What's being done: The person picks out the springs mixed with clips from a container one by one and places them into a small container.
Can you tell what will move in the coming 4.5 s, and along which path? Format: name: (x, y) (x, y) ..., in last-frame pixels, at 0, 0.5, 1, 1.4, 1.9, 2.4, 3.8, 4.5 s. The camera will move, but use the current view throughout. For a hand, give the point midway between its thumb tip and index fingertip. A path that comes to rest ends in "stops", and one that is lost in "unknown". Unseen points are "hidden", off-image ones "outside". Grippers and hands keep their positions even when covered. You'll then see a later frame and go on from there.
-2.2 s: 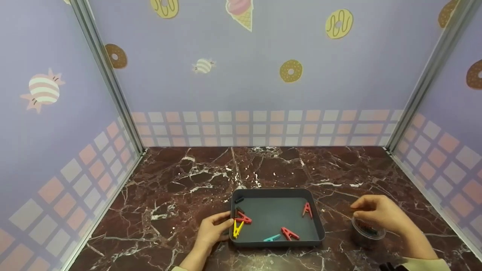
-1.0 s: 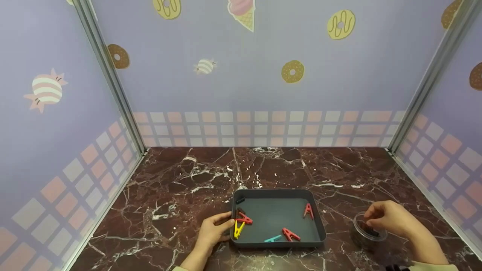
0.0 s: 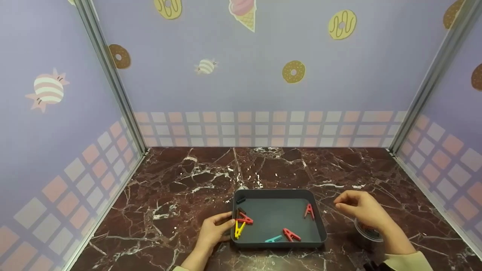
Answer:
small brown spring: (242, 211) (242, 211) (242, 211) (242, 211) (242, 211) (242, 211) (245, 210) (252, 209)
right hand: (332, 201) (314, 197) (293, 191) (277, 190) (256, 194) (242, 202) (245, 208) (250, 207)

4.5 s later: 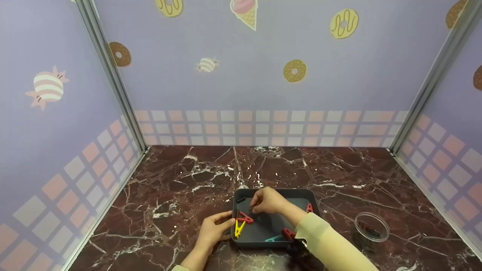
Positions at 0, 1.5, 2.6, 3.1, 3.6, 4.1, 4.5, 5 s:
small brown spring: (252, 209) (284, 205) (347, 206) (370, 218) (371, 224) hidden hidden hidden
right hand: (250, 206) (282, 204) (343, 203) (366, 216) (368, 221) (366, 212) (356, 206) (337, 197)

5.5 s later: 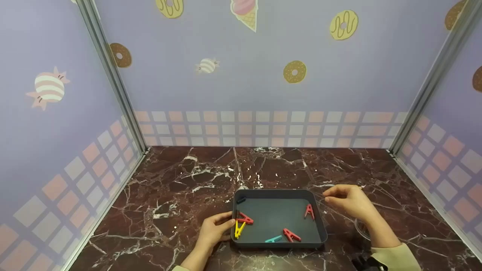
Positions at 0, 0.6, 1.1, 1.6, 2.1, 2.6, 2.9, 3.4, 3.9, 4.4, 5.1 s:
small black spring: (241, 201) (241, 201) (241, 201) (241, 201) (241, 201) (241, 201) (241, 201) (242, 205) (245, 206) (249, 207) (261, 205)
right hand: (321, 194) (299, 188) (282, 185) (265, 186) (249, 192) (243, 197) (241, 200) (244, 204) (246, 206) (248, 205) (258, 203)

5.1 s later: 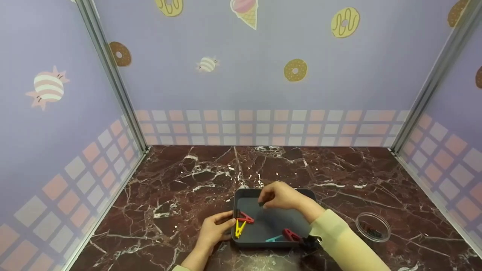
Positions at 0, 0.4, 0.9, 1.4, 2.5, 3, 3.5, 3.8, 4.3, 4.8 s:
small black spring: (261, 204) (276, 204) (291, 202) (306, 202) (359, 213) (376, 221) (377, 224) hidden hidden hidden
right hand: (259, 202) (273, 203) (287, 202) (302, 200) (354, 211) (372, 220) (373, 220) (373, 220) (363, 207) (348, 200)

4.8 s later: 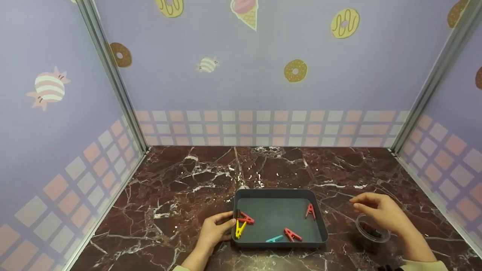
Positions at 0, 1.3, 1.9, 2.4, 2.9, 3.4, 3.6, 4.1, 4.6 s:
right hand: (348, 200) (289, 199) (265, 198) (247, 202) (238, 207) (237, 210) (237, 210) (239, 210) (244, 204)

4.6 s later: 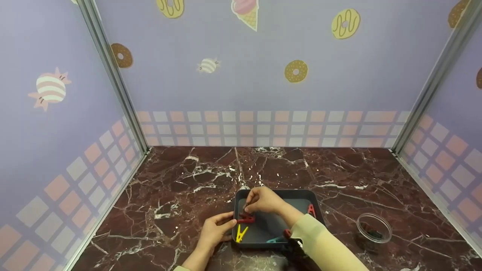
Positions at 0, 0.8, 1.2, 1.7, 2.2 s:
small brown spring: (245, 208) (275, 201) (294, 201) (320, 201) (351, 207)
right hand: (244, 205) (272, 198) (290, 198) (316, 198) (346, 202)

